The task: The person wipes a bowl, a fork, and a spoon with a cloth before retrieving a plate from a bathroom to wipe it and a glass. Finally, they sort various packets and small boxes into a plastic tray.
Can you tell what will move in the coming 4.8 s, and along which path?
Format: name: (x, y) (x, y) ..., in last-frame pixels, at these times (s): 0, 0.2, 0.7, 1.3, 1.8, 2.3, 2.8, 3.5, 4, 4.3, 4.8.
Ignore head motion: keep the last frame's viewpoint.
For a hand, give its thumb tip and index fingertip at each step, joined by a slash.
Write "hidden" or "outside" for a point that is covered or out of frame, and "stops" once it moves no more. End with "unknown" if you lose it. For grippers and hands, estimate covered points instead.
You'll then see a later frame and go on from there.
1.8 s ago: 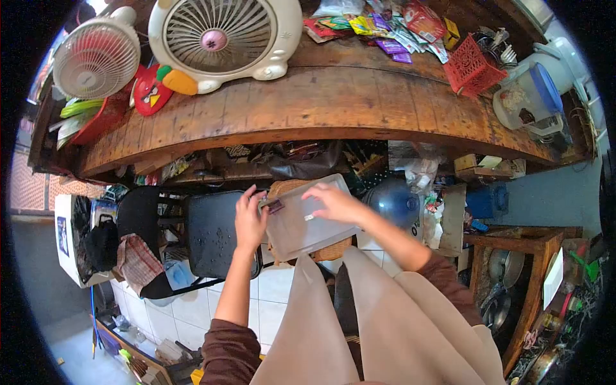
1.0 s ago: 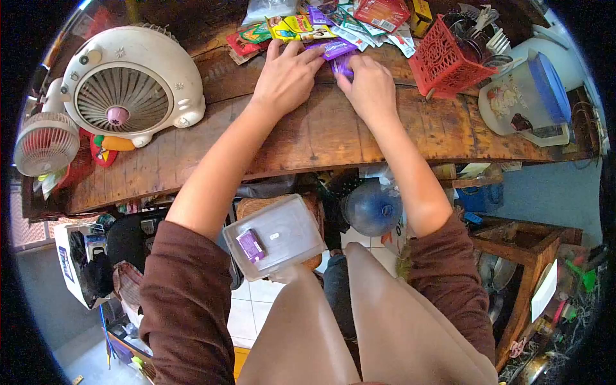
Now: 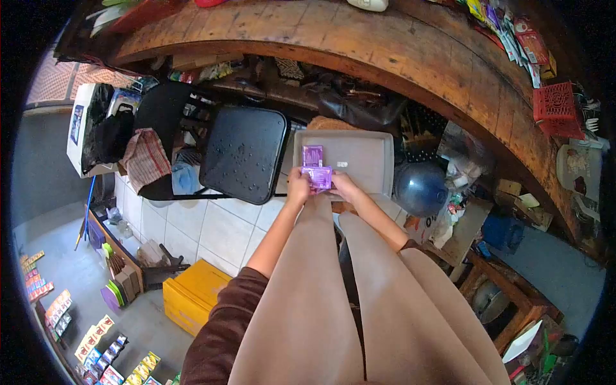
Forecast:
stack of purple packets: (313, 156) (313, 156) hidden hidden (309, 142) hidden hidden (310, 140) stops
purple packet: (316, 178) (319, 171) (295, 150) (306, 138) (310, 140) hidden hidden hidden hidden hidden hidden
purple packet: (321, 178) (323, 171) (321, 134) (327, 125) (320, 139) (310, 140) (308, 143) hidden hidden hidden hidden
left hand: (306, 171)/(308, 170) (307, 164)/(309, 163) (283, 146)/(282, 144) (298, 134)/(299, 131) (302, 135)/(307, 132) (306, 135)/(309, 132) (302, 139)/(307, 135) (294, 137)/(303, 134) (311, 118)/(316, 110) (467, 68)/(472, 63) (507, 58)/(512, 56)
right hand: (322, 171)/(320, 173) (327, 164)/(323, 164) (323, 130)/(322, 128) (334, 122)/(336, 121) (326, 143)/(332, 138) (322, 151)/(319, 148) (315, 150)/(312, 142) (316, 152)/(331, 134) (357, 176)/(355, 151) (508, 81)/(511, 71) (531, 69)/(530, 68)

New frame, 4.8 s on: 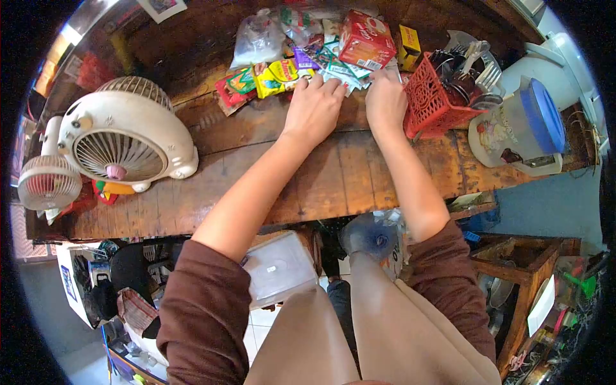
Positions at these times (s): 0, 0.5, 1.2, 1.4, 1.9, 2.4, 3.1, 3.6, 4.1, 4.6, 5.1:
white sachet: hidden hidden (283, 284) (288, 280) (260, 289) (261, 293) (261, 293) (261, 293) (261, 293) (261, 293) hidden
white sachet: (388, 74) (339, 178) (289, 275) (288, 281) (260, 290) hidden hidden hidden hidden hidden hidden
white sachet: hidden hidden hidden hidden hidden hidden hidden (346, 109) (240, 287) (233, 314) (225, 307)
white sachet: hidden hidden hidden hidden hidden hidden hidden (366, 104) (238, 295) (235, 326) (229, 321)
left hand: (335, 103)/(339, 95) (340, 90)/(339, 85) (280, 287)/(275, 281) (286, 282)/(285, 276) (252, 285)/(255, 283) (252, 282)/(255, 275) (359, 90)/(360, 89) (360, 112)/(350, 108) (255, 244)/(262, 255) (249, 276)/(255, 282) (243, 279)/(251, 283)
right hand: (377, 81)/(377, 80) (381, 98)/(382, 97) (295, 271)/(293, 268) (292, 275)/(291, 274) (261, 284)/(261, 284) (262, 286)/(260, 275) (389, 99)/(389, 101) (383, 107)/(385, 108) (256, 260)/(266, 259) (247, 300)/(249, 297) (252, 303)/(251, 300)

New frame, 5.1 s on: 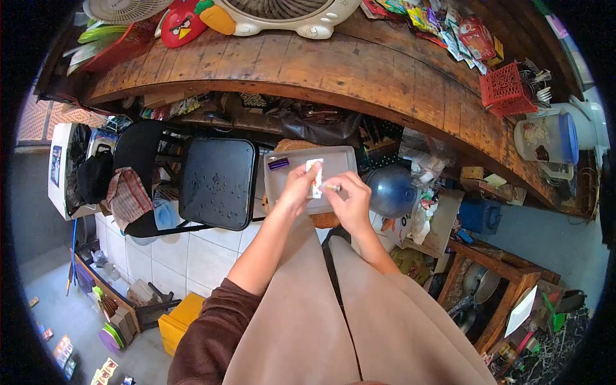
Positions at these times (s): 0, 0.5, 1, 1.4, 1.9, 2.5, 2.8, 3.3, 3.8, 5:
white sachet: (314, 171) (295, 186) (294, 189) (297, 203) (363, 169) hidden hidden hidden hidden hidden
white sachet: (317, 188) (318, 187) (301, 201) (302, 203) (365, 181) hidden hidden hidden hidden hidden
white sachet: hidden hidden hidden hidden hidden hidden (444, 64) (295, 175) (321, 200) (328, 200)
white sachet: hidden hidden hidden hidden hidden (482, 58) (476, 87) (326, 169) (330, 200) hidden
left hand: (318, 161)/(322, 169) (289, 191)/(290, 183) (286, 189)/(286, 184) (287, 204)/(292, 198) (431, 101)/(435, 100) (461, 44)/(463, 41) (423, 54)/(416, 46) (285, 171)/(283, 166) (316, 196)/(321, 193) (289, 186)/(290, 182)
right hand: (327, 186)/(328, 181) (324, 180)/(327, 177) (306, 197)/(309, 194) (305, 206)/(308, 200) (486, 85)/(485, 81) (477, 64)/(478, 66) (478, 87)/(476, 88) (332, 169)/(332, 169) (333, 192)/(333, 194) (310, 184)/(307, 178)

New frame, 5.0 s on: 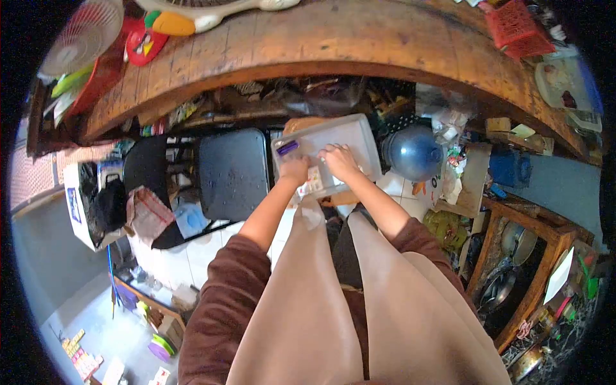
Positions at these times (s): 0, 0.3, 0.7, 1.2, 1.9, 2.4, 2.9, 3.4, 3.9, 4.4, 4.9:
white sachet: hidden hidden outside outside (337, 152) (341, 171) (347, 169) (347, 169) hidden hidden hidden
white sachet: hidden hidden outside (486, 16) (357, 147) (347, 167) hidden hidden hidden hidden hidden
white sachet: hidden hidden hidden outside outside outside outside outside outside (435, 35) (339, 159)
red sachet: hidden hidden hidden (489, 6) (489, 6) (489, 6) (489, 6) (487, 21) (484, 39) (478, 64) (352, 160)
left hand: (303, 168)/(305, 163) (392, 135)/(393, 120) outside outside (327, 155)/(329, 148) (335, 163)/(337, 157) (431, 98)/(433, 85) (452, 1)/outside (443, 2)/outside (411, 36)/(409, 28) (335, 154)/(340, 148)
right hand: (325, 161)/(321, 156) (424, 102)/(419, 82) (477, 8)/(477, 6) (494, 20)/(492, 22) (362, 145)/(361, 143) (355, 162)/(353, 162) (468, 61)/(463, 49) outside/(460, 1) (469, 6)/(472, 10) (481, 69)/(477, 53) (355, 157)/(347, 153)

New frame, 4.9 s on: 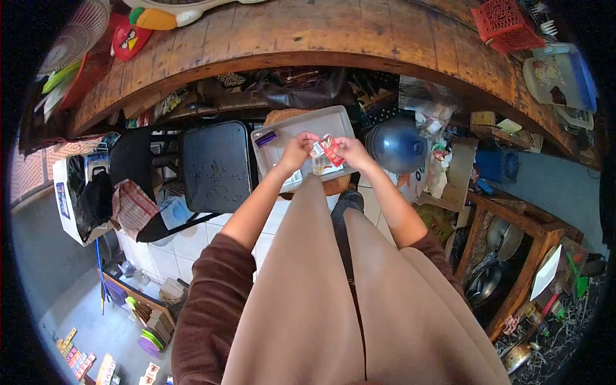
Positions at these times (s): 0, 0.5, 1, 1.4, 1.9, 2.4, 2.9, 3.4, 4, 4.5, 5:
red sachet: (331, 151) (327, 164) (328, 169) (328, 169) (328, 169) (328, 169) (328, 169) (328, 169) (328, 169) (328, 169) hidden
green and white packet: outside outside outside outside outside outside (287, 158) (295, 172) stops
white sachet: outside outside outside outside (462, 4) (455, 28) (319, 162) (319, 163) (325, 159) (325, 159) hidden
left hand: (314, 145)/(318, 139) (317, 159)/(323, 155) (342, 151)/(345, 145) outside outside outside (278, 149)/(280, 145) (293, 163)/(296, 159) (310, 171)/(315, 157) outside outside
right hand: (333, 148)/(326, 144) (332, 159)/(331, 158) (393, 133)/(390, 109) outside outside (463, 24)/(459, 11) (322, 153)/(317, 149) (326, 167)/(322, 162) (357, 135)/(352, 114) outside (477, 3)/outside

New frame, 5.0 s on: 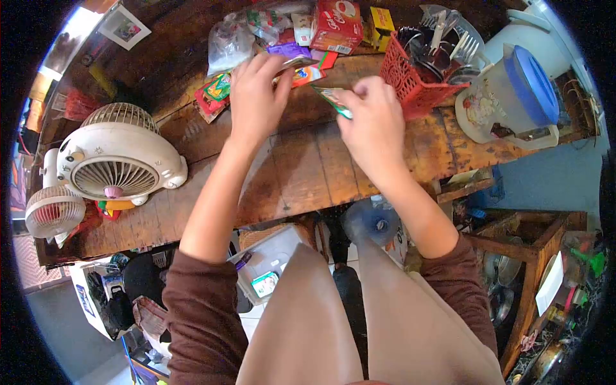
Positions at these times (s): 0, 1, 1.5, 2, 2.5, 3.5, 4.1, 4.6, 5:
green and white packet: (336, 100) (291, 273) (288, 276) (287, 277) (276, 274) stops
purple packet: (294, 63) (244, 268) (232, 261) (236, 262) (236, 262) hidden hidden hidden hidden
dark brown and white sachet: (300, 61) (270, 272) (249, 266) (271, 283) (260, 293) stops
small yellow box: (380, 28) (380, 28) (380, 28) (380, 28) (380, 28) (380, 28) (375, 27) (333, 49) (229, 247)
purple packet: (289, 50) (289, 50) (289, 50) (289, 50) (289, 50) hidden hidden hidden (249, 248)
left hand: (289, 74)/(289, 62) (263, 278)/(264, 270) (242, 269)/(244, 262) (263, 283)/(262, 277) (258, 261)/(263, 248) (368, 22)/(375, 10) (379, 28)/(383, 25) (303, 50)/(298, 52) (213, 262)/(210, 253)
right hand: (348, 103)/(349, 94) (296, 270)/(291, 265) (296, 268)/(291, 264) (297, 276)/(289, 267) (280, 226)/(275, 202) (319, 104)/(323, 96) (301, 116)/(306, 96) (314, 111)/(313, 100) (259, 255)/(249, 239)

